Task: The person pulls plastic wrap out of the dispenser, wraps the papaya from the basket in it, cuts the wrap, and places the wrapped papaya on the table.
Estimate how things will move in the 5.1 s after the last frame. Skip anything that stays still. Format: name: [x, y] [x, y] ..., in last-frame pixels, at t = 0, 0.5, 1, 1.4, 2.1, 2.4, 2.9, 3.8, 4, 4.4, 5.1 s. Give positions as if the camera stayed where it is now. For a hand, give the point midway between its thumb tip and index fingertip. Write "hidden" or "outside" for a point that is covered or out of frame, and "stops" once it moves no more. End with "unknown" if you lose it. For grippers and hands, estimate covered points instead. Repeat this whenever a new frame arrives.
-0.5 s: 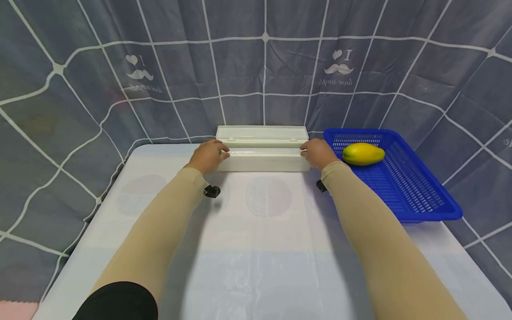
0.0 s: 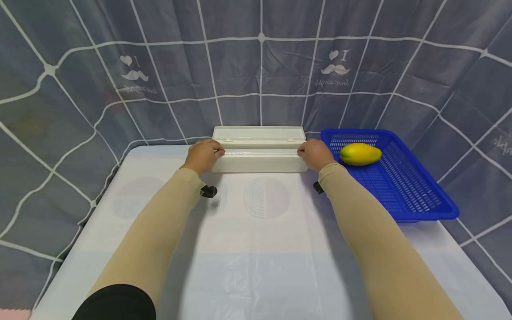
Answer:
left hand: [221, 152] [221, 152] [220, 150] [222, 154] [220, 151] [218, 148] [220, 150] [218, 143] stops
right hand: [296, 152] [298, 151] [301, 150] [299, 150] [296, 153] [299, 149] [301, 147] stops

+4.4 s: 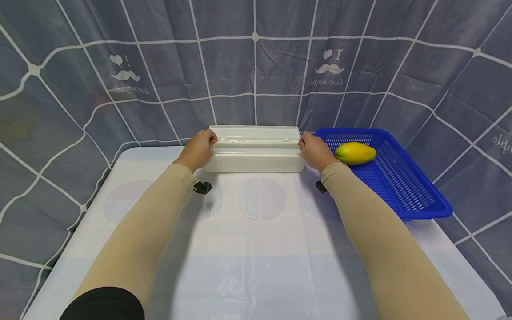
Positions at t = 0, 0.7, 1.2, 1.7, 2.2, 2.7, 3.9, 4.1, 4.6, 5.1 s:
left hand: [212, 141] [213, 144] [214, 153] [209, 146] [209, 136] [206, 133] [200, 128] [199, 129] [197, 132] [194, 125]
right hand: [298, 144] [297, 144] [298, 145] [298, 144] [301, 140] [304, 134] [312, 127] [313, 128] [315, 131] [319, 123]

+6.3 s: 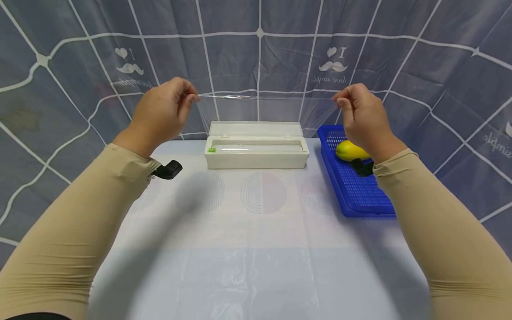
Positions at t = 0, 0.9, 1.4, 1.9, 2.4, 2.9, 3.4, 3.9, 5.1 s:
clear plastic wrap: [261, 121] [260, 134] [259, 167] [258, 196] [258, 200] stops
left hand: [191, 96] [182, 122] [185, 187] [191, 236] [198, 247] [197, 250] [198, 248] [203, 247] [209, 234]
right hand: [337, 98] [351, 121] [343, 178] [321, 233] [314, 247] [311, 255] [310, 252] [311, 256] [318, 269]

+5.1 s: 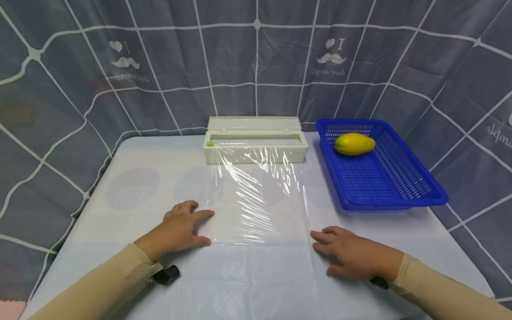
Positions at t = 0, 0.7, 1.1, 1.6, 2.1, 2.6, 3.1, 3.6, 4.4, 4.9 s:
yellow papaya: [355, 144] [355, 144] [355, 144] [355, 144] [353, 144] [351, 144] [351, 146] [349, 146] [352, 131] [317, 131]
right hand: [317, 261] [314, 239] [325, 195] [353, 137] [352, 133] [354, 142] [353, 145] [351, 146] [353, 130] [319, 132]

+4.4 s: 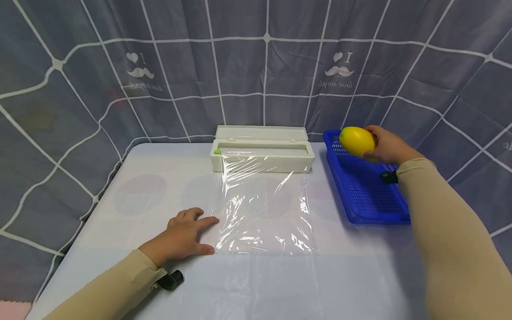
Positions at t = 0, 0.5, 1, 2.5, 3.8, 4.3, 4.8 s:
yellow papaya: [359, 143] [324, 142] [282, 168] [258, 200] [259, 201] stops
left hand: [215, 236] [214, 236] [214, 236] [213, 236] [213, 235] [212, 239] [210, 249]
right hand: [361, 142] [326, 142] [284, 169] [257, 199] [259, 199] stops

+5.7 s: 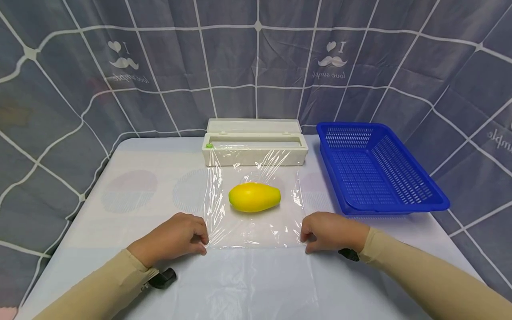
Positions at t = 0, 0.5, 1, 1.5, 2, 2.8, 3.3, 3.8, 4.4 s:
clear plastic wrap: [255, 199] [255, 199] [255, 198] [255, 198] [255, 194] [255, 184] [254, 181] stops
left hand: [202, 251] [201, 250] [201, 249] [201, 249] [198, 240] [196, 214] [197, 196] [201, 185] [203, 186]
right hand: [303, 249] [305, 247] [307, 244] [306, 242] [306, 236] [306, 203] [303, 185] [300, 181] [297, 182]

